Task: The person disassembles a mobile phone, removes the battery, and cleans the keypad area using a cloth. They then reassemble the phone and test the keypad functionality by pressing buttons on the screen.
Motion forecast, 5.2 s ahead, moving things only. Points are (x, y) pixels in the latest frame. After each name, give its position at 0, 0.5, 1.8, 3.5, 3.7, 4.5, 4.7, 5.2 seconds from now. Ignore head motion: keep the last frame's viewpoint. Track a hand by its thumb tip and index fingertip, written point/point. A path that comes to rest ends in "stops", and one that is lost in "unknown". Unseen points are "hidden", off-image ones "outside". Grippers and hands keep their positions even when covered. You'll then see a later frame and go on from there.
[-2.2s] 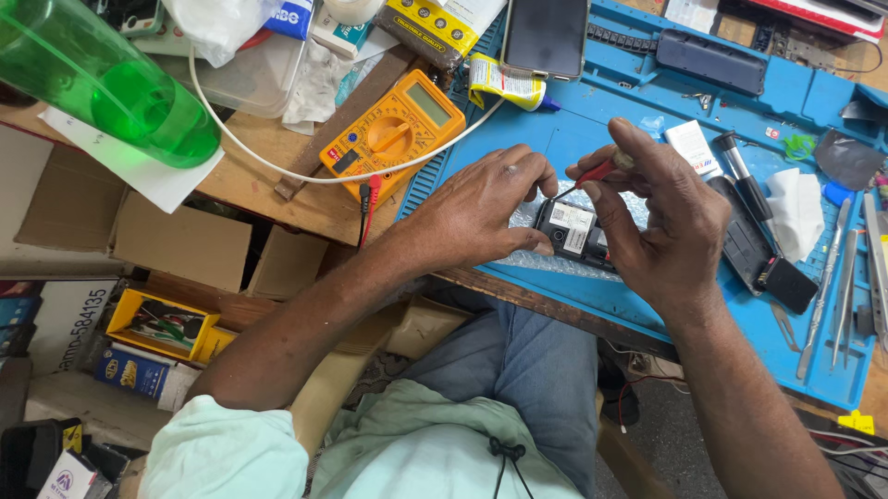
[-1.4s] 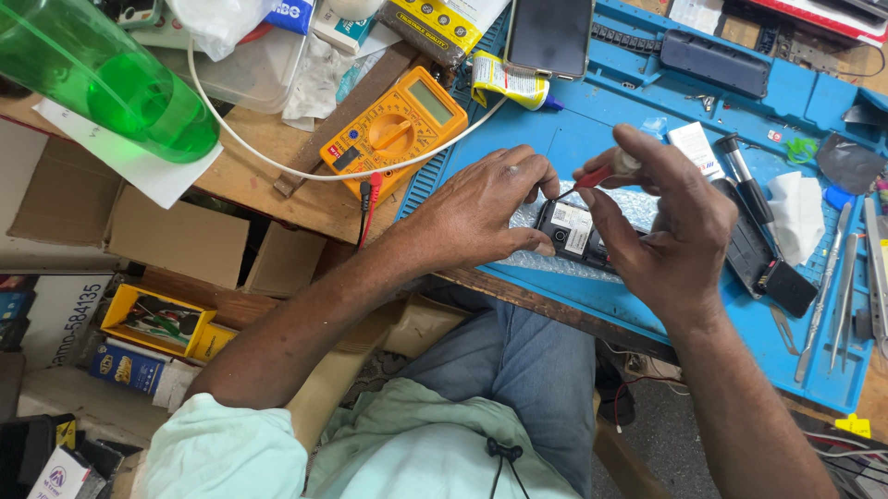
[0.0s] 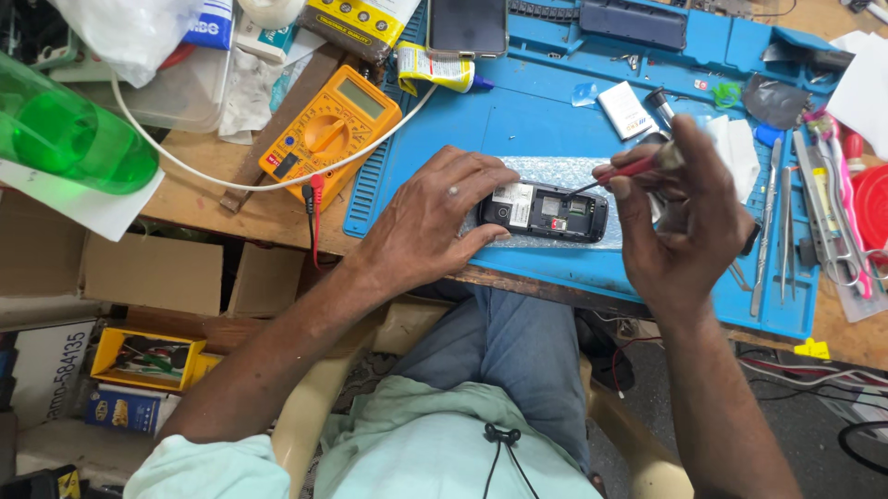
red-handled screwdriver: (627, 169) (596, 172) (601, 148) hidden hidden (620, 141) (615, 145) (620, 180)
left hand: (499, 235)/(513, 173) (501, 240)/(512, 182) (585, 175)/(582, 123) unknown
right hand: (616, 172)/(680, 121) (579, 180)/(623, 127) (580, 171)/(591, 112) unknown

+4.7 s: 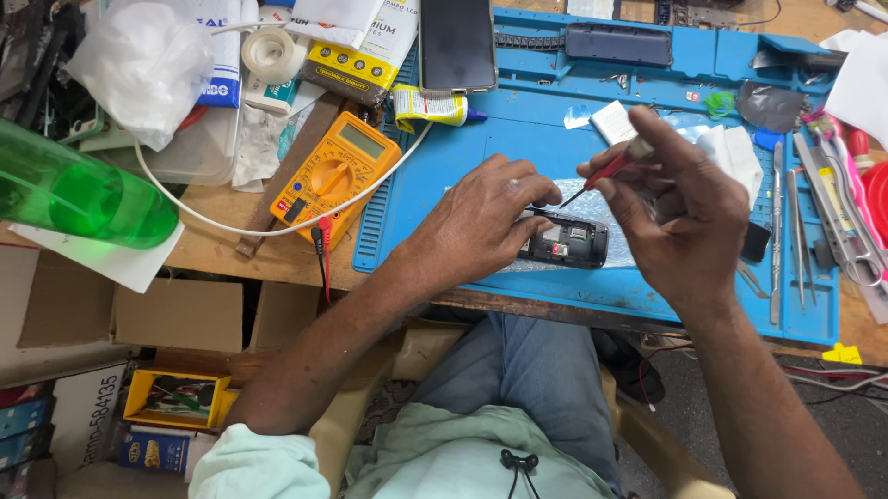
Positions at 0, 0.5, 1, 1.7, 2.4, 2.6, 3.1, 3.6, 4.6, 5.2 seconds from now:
black keypad mobile phone: (558, 240) (551, 226) (543, 224) (553, 246) (548, 244) (551, 243) (545, 234) (547, 241) (552, 227) (531, 218)
red-handled screwdriver: (608, 169) (615, 201) (583, 223) (589, 217) (572, 215) (580, 209) (570, 210) (573, 207) (628, 185) (646, 183)
left hand: (546, 227)/(551, 201) (530, 261)/(546, 194) (535, 263)/(544, 194) (570, 237)/(590, 213) (576, 232)/(561, 161) (566, 233)/(571, 156) (573, 239)/(565, 154) (576, 239)/(586, 160) (523, 258)/(536, 179) (501, 250)/(513, 186)
right hand: (600, 182)/(633, 116) (604, 210)/(644, 155) (575, 237)/(593, 190) (558, 227)/(569, 172) (575, 227)/(569, 180) (567, 222)/(566, 172) (574, 226)/(569, 177) (561, 229)/(574, 180) (615, 195)/(659, 136) (632, 188)/(676, 140)

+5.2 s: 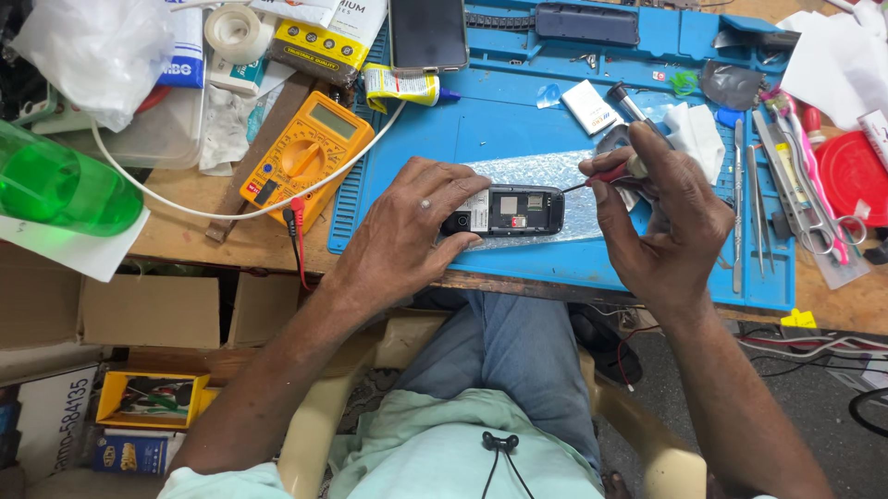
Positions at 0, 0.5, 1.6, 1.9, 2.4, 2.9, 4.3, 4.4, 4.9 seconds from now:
black keypad mobile phone: (502, 211) (500, 212) (501, 218) (529, 213) (531, 210) (536, 215) (521, 216) stops
red-handled screwdriver: (610, 173) (593, 170) (586, 170) (590, 162) (581, 174) (598, 151) (603, 210) (602, 209) (587, 203)
left hand: (473, 244)/(483, 179) (474, 244)/(481, 183) (473, 246)/(484, 191) (529, 200)/(562, 130) (542, 157)/(572, 110) (563, 191)/(577, 158) (510, 238)/(533, 196) (511, 239)/(534, 194) (515, 238)/(539, 190)
right hand: (598, 179)/(637, 130) (575, 173)/(600, 123) (585, 184)/(576, 121) (579, 180)/(581, 141) (622, 184)/(589, 141) (584, 172)/(588, 109) (588, 220)/(620, 159) (582, 219)/(612, 159) (575, 220)/(577, 162)

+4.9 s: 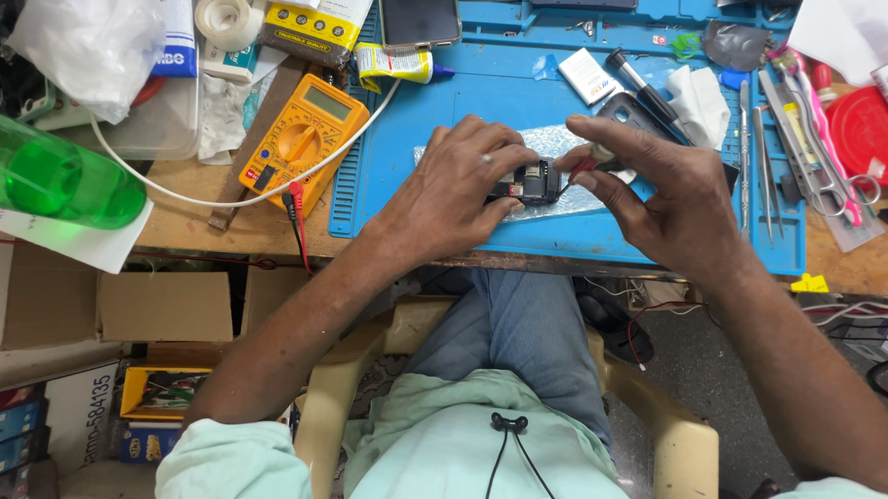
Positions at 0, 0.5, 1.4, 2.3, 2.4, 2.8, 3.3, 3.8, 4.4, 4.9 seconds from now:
black keypad mobile phone: (524, 183) (536, 193) (533, 188) (536, 183) (537, 181) (515, 192) (501, 179) (517, 133) (523, 75) (522, 93)
red-handled screwdriver: (584, 165) (599, 155) (593, 157) (599, 163) (599, 165) (695, 147) (642, 197) stops
left hand: (516, 211)/(537, 159) (581, 187)/(576, 138) (587, 178)/(596, 99) (547, 207)/(562, 181) (550, 203)/(559, 183) (524, 137)/(525, 135) (450, 216)/(460, 150) (467, 108)/(461, 93) (428, 75)/(428, 35) (482, 100)/(478, 44)
right hand: (575, 186)/(573, 123) (595, 178)/(592, 112) (579, 163)/(588, 100) (586, 168)/(610, 101) (592, 172)/(613, 110) (662, 143)/(733, 62) (555, 216)/(552, 156) (562, 141)/(554, 99) (557, 109)/(555, 61) (582, 79)/(559, 106)

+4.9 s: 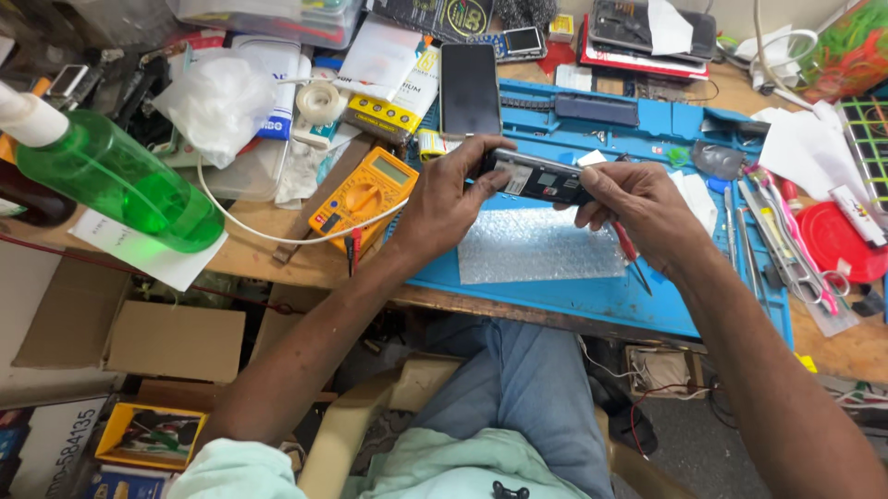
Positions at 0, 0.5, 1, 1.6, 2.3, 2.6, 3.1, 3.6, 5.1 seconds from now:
black keypad mobile phone: (538, 177) (540, 173) (542, 157) (551, 170) (556, 205) (554, 207) (557, 210) (556, 213) (571, 187)
left hand: (510, 178)/(510, 139) (512, 157)/(523, 139) (459, 163)/(448, 114) (540, 169)/(510, 119) (560, 180)/(565, 145) (561, 185)/(567, 150) (562, 188)/(571, 147) (544, 177)/(568, 146) (576, 234)/(581, 162)
right hand: (586, 171)/(567, 190) (580, 192)/(566, 174) (566, 190)/(553, 166) (571, 212)/(571, 182) (584, 263)/(576, 229) (580, 265)/(571, 229) (575, 239)/(569, 200) (560, 195)/(561, 161) (598, 197)/(595, 156)

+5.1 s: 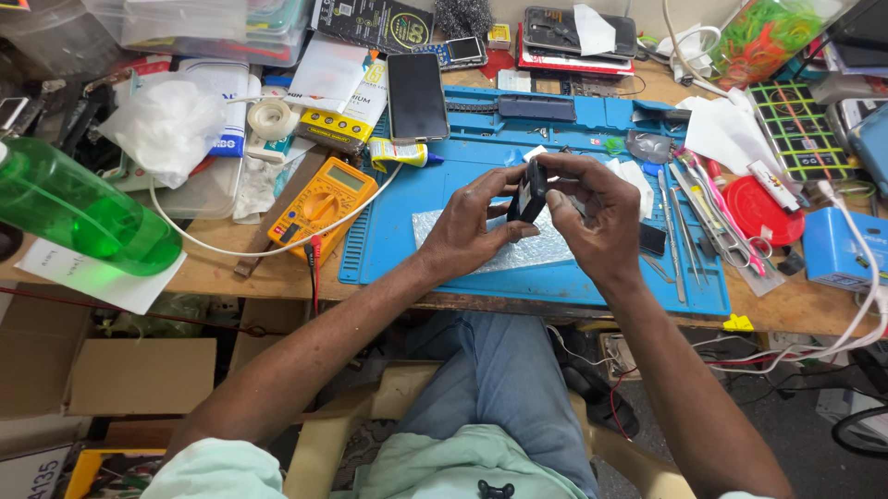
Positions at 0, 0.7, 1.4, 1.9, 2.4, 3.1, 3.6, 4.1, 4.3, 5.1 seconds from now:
black keypad mobile phone: (529, 193) (532, 203) (495, 190) (530, 193) (518, 209) (528, 220) (543, 207) (521, 221) (525, 205) (527, 219)
left hand: (537, 235)/(535, 169) (538, 244)/(539, 178) (509, 202)/(490, 136) (516, 209)/(488, 197) (524, 243)/(517, 199) (521, 242)/(522, 200) (525, 241)/(551, 187) (530, 243)/(532, 189) (531, 242)/(530, 188) (525, 258)/(536, 195)
right hand: (552, 199)/(546, 163) (558, 204)/(543, 168) (545, 208)/(547, 164) (558, 211)/(577, 166) (554, 213)/(562, 171) (560, 211)/(567, 187) (577, 213)/(581, 169) (566, 206)/(561, 172) (570, 203)/(564, 173) (573, 211)/(559, 192)

